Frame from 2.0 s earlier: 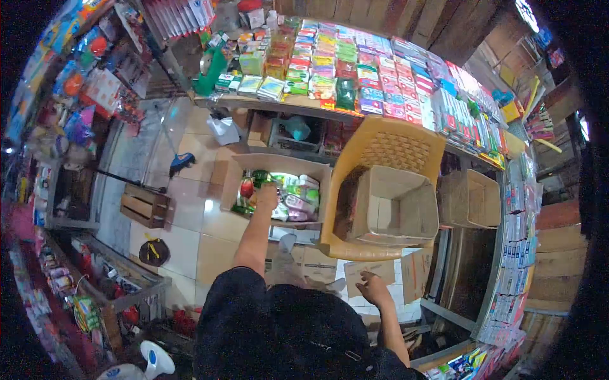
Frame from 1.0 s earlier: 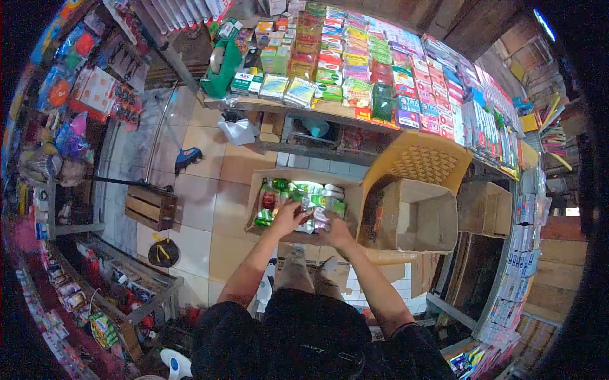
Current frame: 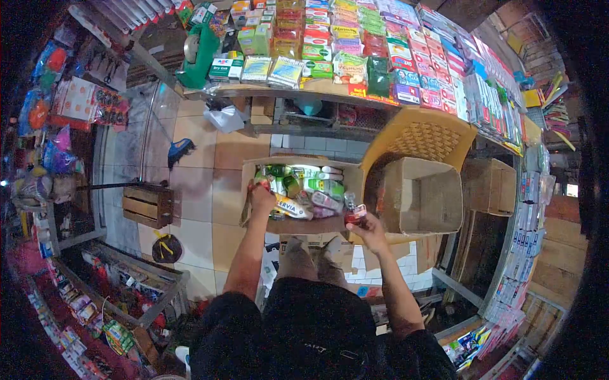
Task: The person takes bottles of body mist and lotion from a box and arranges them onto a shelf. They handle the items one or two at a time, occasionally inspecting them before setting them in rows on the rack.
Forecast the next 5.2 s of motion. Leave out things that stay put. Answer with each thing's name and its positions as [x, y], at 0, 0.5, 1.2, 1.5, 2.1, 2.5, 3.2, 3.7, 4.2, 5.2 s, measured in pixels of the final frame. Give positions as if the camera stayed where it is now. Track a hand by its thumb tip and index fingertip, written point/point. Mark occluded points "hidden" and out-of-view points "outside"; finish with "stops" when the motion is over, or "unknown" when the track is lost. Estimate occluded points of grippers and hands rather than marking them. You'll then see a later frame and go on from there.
red perfume bottle: [353, 213] [346, 226] [413, 240] [466, 282] [496, 345] [495, 347] [493, 354] [489, 368] [478, 378] outside
red perfume bottle: [264, 185] [264, 185] [394, 224] [467, 269] [505, 326] [506, 328] [507, 348] [500, 365] [492, 376] [493, 374]
left hand: [269, 190]/[265, 188] [273, 189]/[270, 186] [409, 261]/[415, 235] [467, 303]/[479, 279] [519, 323]/[511, 330] [515, 327]/[511, 331] [513, 348]/[509, 351] [507, 366]/[502, 368] [494, 379]/[494, 379] [494, 377]/[491, 379]
right hand: [349, 226]/[351, 218] [340, 238]/[343, 227] [403, 265]/[414, 248] [458, 302]/[471, 290] [491, 351]/[498, 346] [495, 348]/[497, 346] [498, 352]/[497, 353] [493, 369]/[497, 363] [483, 377]/[483, 377] [499, 377]/outside

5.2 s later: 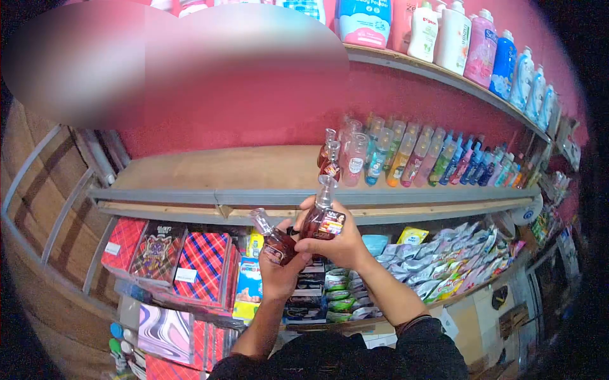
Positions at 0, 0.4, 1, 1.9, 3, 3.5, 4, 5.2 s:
red perfume bottle: [321, 218] [294, 209] [302, 123] [325, 145] hidden [313, 146] stops
red perfume bottle: [275, 242] [257, 231] [241, 224] [251, 228] [269, 167] [303, 116] [318, 134] [311, 136]
left hand: [309, 251]/[290, 226] [287, 237]/[268, 215] [271, 226]/[238, 203] [241, 227]/[246, 212] [278, 174]/[244, 140] [265, 189]/[249, 165] [261, 209]/[243, 182] [272, 224]/[258, 194]
right hand: [298, 248]/[304, 206] [297, 183]/[290, 180] [300, 110]/[309, 106] [322, 134]/[325, 131] [271, 150]/[272, 148] [302, 106]/[311, 99] [318, 119]/[321, 112] [320, 109]/[327, 100]

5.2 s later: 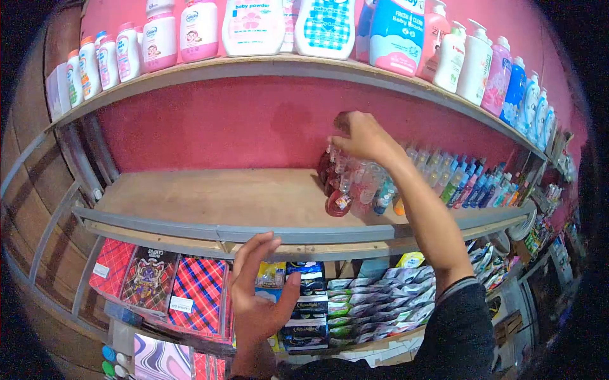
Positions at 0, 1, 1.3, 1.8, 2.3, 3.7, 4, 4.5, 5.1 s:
left hand: [293, 277]/[277, 245] outside outside outside outside [512, 372]/[513, 372] [505, 376]/[506, 377] [495, 377]/[493, 378] [502, 379]/outside
right hand: [337, 138]/[344, 127] outside/[354, 374] outside outside outside outside unknown

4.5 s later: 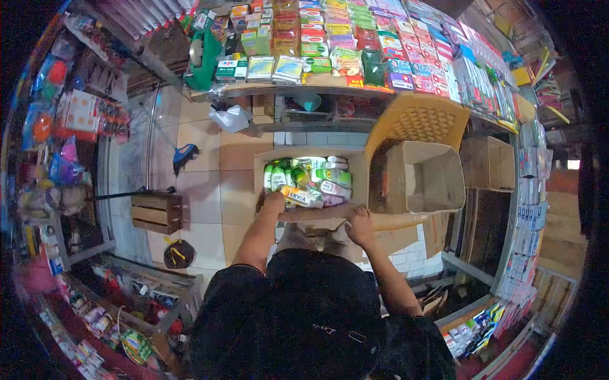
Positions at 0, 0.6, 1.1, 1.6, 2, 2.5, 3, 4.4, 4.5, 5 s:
green perfume bottle with picture label: hidden [300, 196] [342, 211] [344, 232] [339, 228] [342, 227] [346, 234] [457, 334] [461, 339] [484, 348]
green perfume bottle with round red tag: [299, 176] [299, 176] [299, 176] [305, 169] [309, 181] [334, 217] [339, 231] [450, 309] [453, 315] [487, 324]
green perfume bottle with white tag: hidden hidden hidden hidden [285, 162] [285, 162] [279, 168] [467, 321] [470, 327] [504, 333]
left hand: [279, 205]/[278, 202] [295, 208]/[298, 196] [304, 196]/[310, 179] [304, 180]/[308, 176] [310, 187]/[311, 172] [332, 224]/[341, 205] [296, 170]/[299, 161] [448, 314]/[451, 306] [451, 320]/[453, 312] [489, 323]/[487, 318]
right hand: [346, 225]/[349, 215] [333, 216]/[338, 203] [339, 214]/[343, 204] [341, 240]/[345, 229] [336, 235]/[340, 225] [340, 233]/[341, 227] [342, 246]/[345, 244] [455, 335]/[463, 326] [459, 341]/[466, 332] [486, 348]/[485, 346]

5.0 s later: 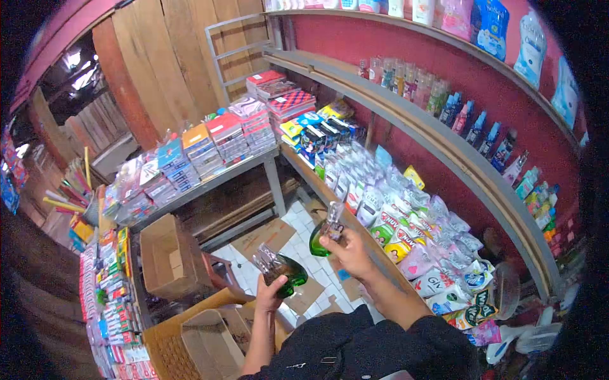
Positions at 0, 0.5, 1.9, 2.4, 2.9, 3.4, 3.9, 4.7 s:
green perfume bottle with picture label: [325, 235] [295, 181] [326, 46] [343, 63] [347, 66] [347, 66] [339, 58] [323, 45]
green perfume bottle with round red tag: [290, 270] [289, 210] [278, 84] [282, 90] [288, 86] [290, 84] [296, 68] [299, 49]
green perfume bottle with white tag: [276, 278] [266, 202] [265, 69] [270, 75] [275, 71] [278, 69] [281, 57] [279, 36]
left hand: [285, 278]/[285, 265] [281, 219]/[287, 207] [275, 92]/[284, 88] [278, 98]/[286, 94] [286, 96]/[285, 93] [288, 94]/[289, 91] [297, 79]/[299, 77] [299, 54]/[302, 53]
right hand: [322, 241]/[322, 231] [291, 192]/[294, 186] [332, 44]/[337, 42] [348, 62]/[353, 59] [352, 66]/[356, 62] [352, 65]/[357, 62] [312, 52]/[319, 53] [305, 60]/[310, 59]

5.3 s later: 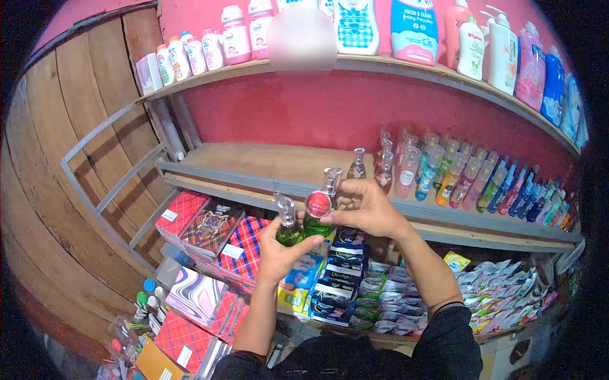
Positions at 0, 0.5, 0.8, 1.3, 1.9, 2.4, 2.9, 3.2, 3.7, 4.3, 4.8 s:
green perfume bottle with round red tag: [321, 208] [318, 208] [319, 208] [321, 193] [355, 138] [360, 149] hidden hidden hidden hidden hidden
green perfume bottle with white tag: [288, 227] [289, 236] [289, 232] [292, 219] [281, 216] [279, 219] [287, 219] [292, 207] [309, 197] [313, 192] [314, 193]
left hand: [318, 236]/[304, 217] [319, 235]/[305, 224] [319, 233]/[304, 221] [320, 221]/[305, 207] [303, 214]/[295, 205] [300, 215]/[296, 207] [307, 217]/[302, 209] [304, 211]/[299, 204] [322, 207]/[299, 183] [303, 213]/[298, 192] [297, 204]/[296, 197]
right hand: [326, 221]/[321, 200] [323, 212]/[317, 194] [326, 209]/[315, 182] [328, 181]/[330, 172] [354, 130]/[362, 124] [362, 150]/[365, 148] [359, 146]/[367, 142] [319, 175]/[325, 161] [320, 178]/[318, 171] [323, 172]/[319, 164] [320, 172]/[317, 162]

